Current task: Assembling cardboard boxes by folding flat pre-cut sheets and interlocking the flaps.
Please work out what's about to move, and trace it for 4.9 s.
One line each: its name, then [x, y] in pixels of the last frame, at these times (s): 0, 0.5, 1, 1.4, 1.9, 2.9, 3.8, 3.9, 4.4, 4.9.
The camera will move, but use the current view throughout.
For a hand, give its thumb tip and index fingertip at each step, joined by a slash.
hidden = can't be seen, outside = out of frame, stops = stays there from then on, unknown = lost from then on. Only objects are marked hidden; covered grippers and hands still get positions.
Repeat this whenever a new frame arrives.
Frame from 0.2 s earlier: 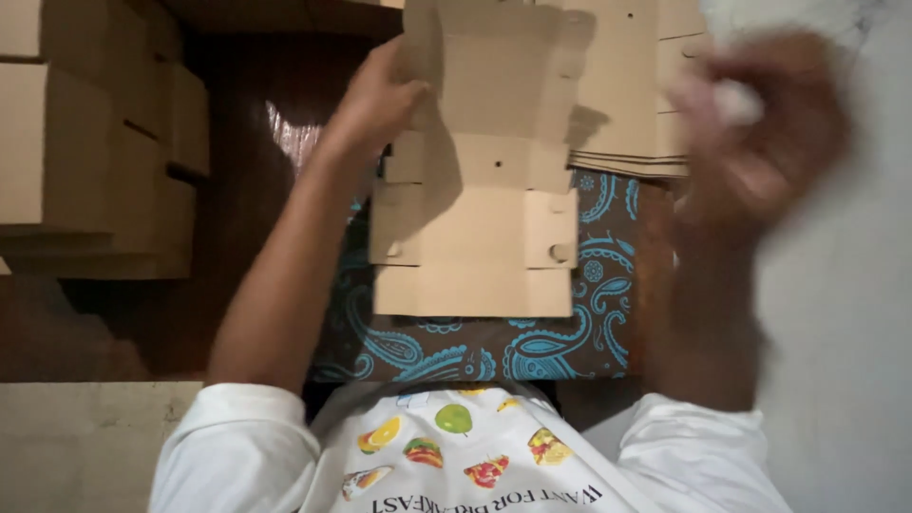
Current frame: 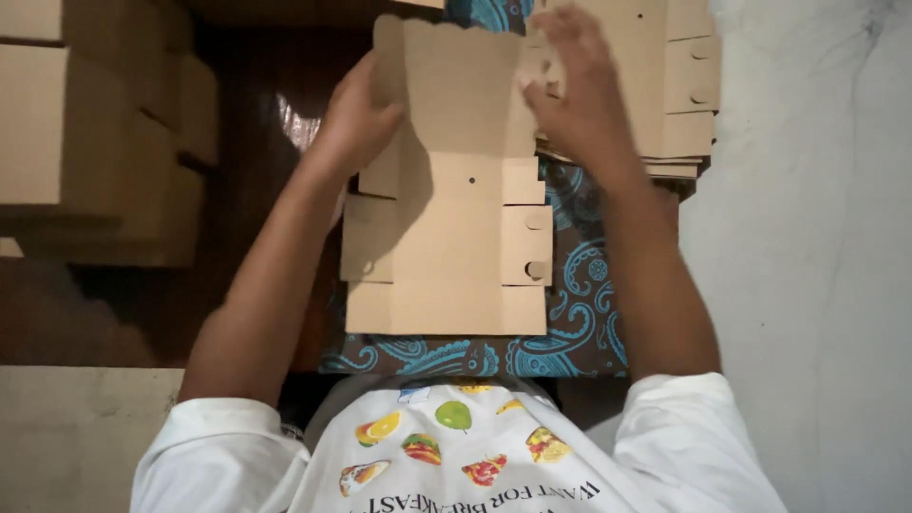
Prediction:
flat pre-cut brown cardboard box sheet: [450, 181] [444, 201] [441, 212] [440, 212] [440, 214] [438, 143] [416, 164] [418, 164] [417, 172] [415, 172]
left hand: [392, 107]/[394, 50] [451, 142]/[435, 74] [426, 137]/[422, 86] [435, 144]/[436, 91] [380, 123]/[386, 102] [470, 220]/[463, 158] [428, 181]/[422, 198] [416, 159]/[414, 169] [431, 153]/[436, 103] [399, 132]/[386, 90]
right hand: [529, 81]/[527, 24] [462, 105]/[479, 46] [495, 108]/[486, 104] [452, 143]/[440, 97] [488, 122]/[497, 113] [529, 64]/[514, 46] [485, 183]/[474, 176] [478, 190]/[478, 184] [442, 139]/[432, 98] [465, 211]/[445, 110]

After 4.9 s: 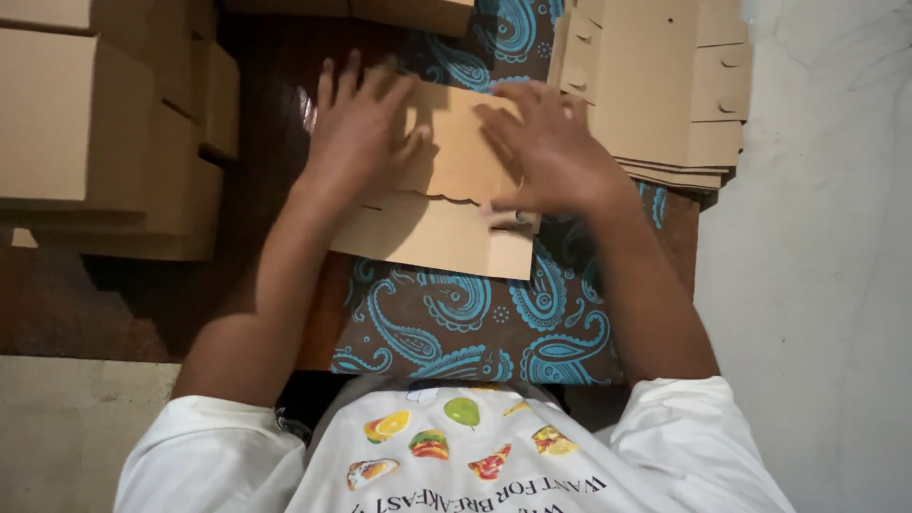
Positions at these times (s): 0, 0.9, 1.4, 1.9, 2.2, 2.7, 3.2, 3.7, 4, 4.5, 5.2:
flat pre-cut brown cardboard box sheet: [442, 171] [438, 142] [445, 150] [449, 134] [442, 161] [437, 180] [432, 185] [432, 188] [431, 189] [433, 191] [437, 193]
left hand: [427, 130]/[416, 86] [436, 279]/[448, 256] [461, 277]/[486, 248] [471, 235]/[468, 224] [420, 292]/[455, 295] [445, 184]/[468, 130] [448, 186]/[451, 139] [446, 188]/[444, 125] [449, 176]/[443, 121] [411, 151]/[396, 115] [421, 136]/[432, 109]
right hand: [491, 213]/[476, 109] [481, 174]/[456, 80] [566, 45]/[565, 29] [528, 154]/[494, 144] [494, 219]/[471, 216] [470, 256]/[466, 252] [481, 152]/[460, 115] [476, 153]/[451, 111] [477, 150]/[454, 116] [502, 153]/[506, 132] [448, 286]/[386, 182]

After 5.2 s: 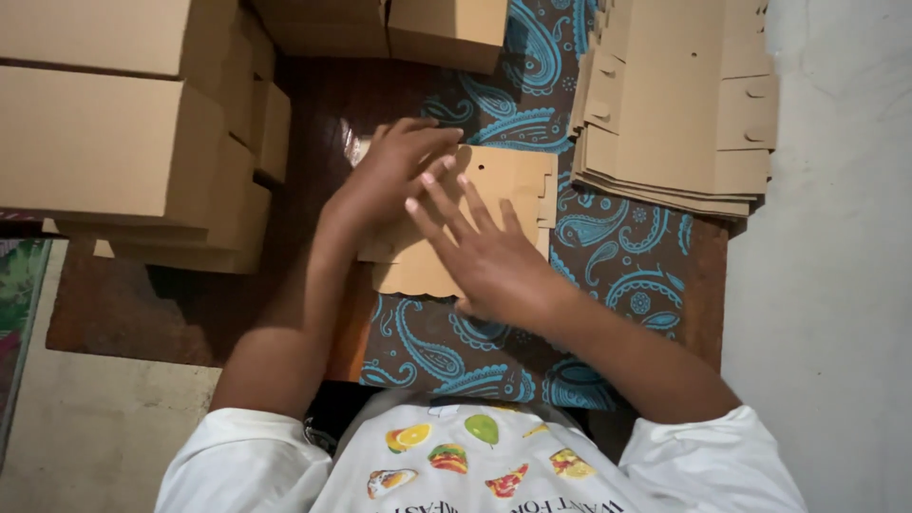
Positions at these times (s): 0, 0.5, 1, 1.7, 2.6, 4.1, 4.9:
flat pre-cut brown cardboard box sheet: [459, 217] [465, 213] [472, 164] [474, 145] [480, 141] [482, 154] [464, 229]
left hand: [445, 164]/[456, 140] [417, 122]/[446, 145] [385, 96]/[372, 79] [464, 256]/[468, 206] [466, 217]/[453, 182] [437, 154]/[427, 175] [445, 161]/[445, 145]
right hand: [467, 304]/[411, 205] [526, 182]/[529, 181] [507, 194]/[510, 166] [487, 223]/[488, 215] [476, 226]/[480, 176] [505, 279]/[481, 245] [464, 361]/[471, 335]

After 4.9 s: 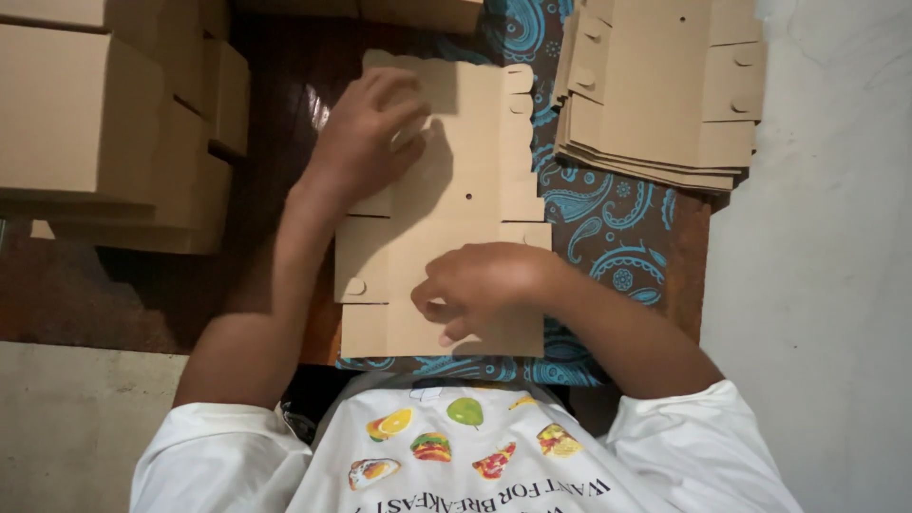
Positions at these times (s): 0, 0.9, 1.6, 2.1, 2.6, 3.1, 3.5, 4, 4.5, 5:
flat pre-cut brown cardboard box sheet: [446, 207] [454, 192] [454, 194] [456, 195] [456, 195] [445, 181] stops
left hand: [425, 132]/[424, 115] [426, 127]/[396, 68] [431, 128]/[423, 58] [431, 124]/[415, 82] [388, 96]/[362, 41] [395, 97]/[356, 83] [423, 115]/[420, 99] [402, 121]/[413, 101] [406, 122]/[412, 110] [381, 145]/[371, 107]
right hand: [448, 343]/[455, 317] [515, 103]/[538, 45] [517, 103]/[503, 63] [517, 104]/[504, 63] [563, 79]/[556, 63] [527, 104]/[526, 60] [512, 109]/[506, 71] [498, 125]/[487, 109] [494, 126]/[488, 115] [541, 153]/[558, 145]

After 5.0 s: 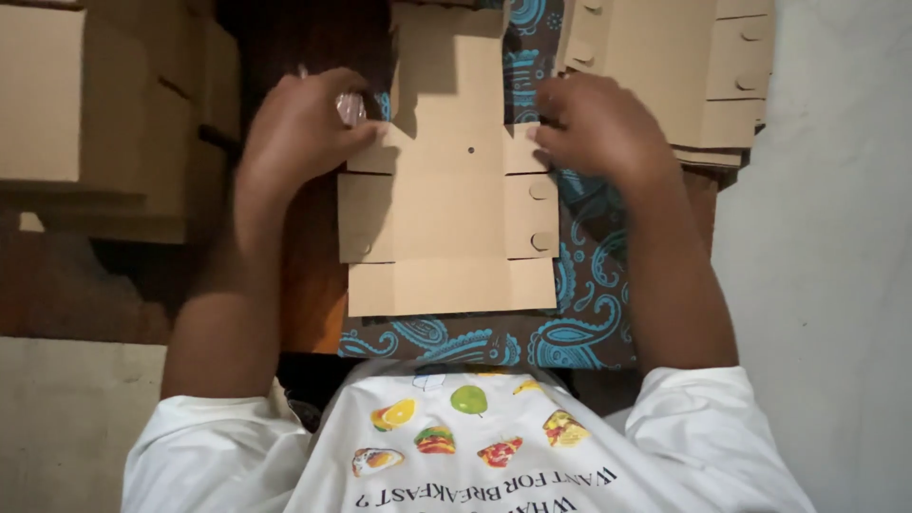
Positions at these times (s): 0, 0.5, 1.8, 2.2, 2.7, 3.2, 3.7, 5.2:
flat pre-cut brown cardboard box sheet: [449, 162] [447, 163] [448, 160] [453, 158] [470, 147] [466, 161] [464, 151] [468, 147]
left hand: [375, 129]/[363, 89] [406, 154]/[393, 149] [383, 176]/[341, 176] [358, 193]/[346, 201] [396, 187]/[403, 188] [449, 208]/[433, 210] [429, 194]/[429, 178] [386, 260]/[363, 258]
right hand: [541, 134]/[558, 124] [516, 134]/[507, 98] [515, 136]/[542, 133] [548, 197]/[549, 153] [562, 162]/[566, 150] [515, 232]/[493, 200] [496, 211]/[486, 196] [568, 250]/[551, 245]

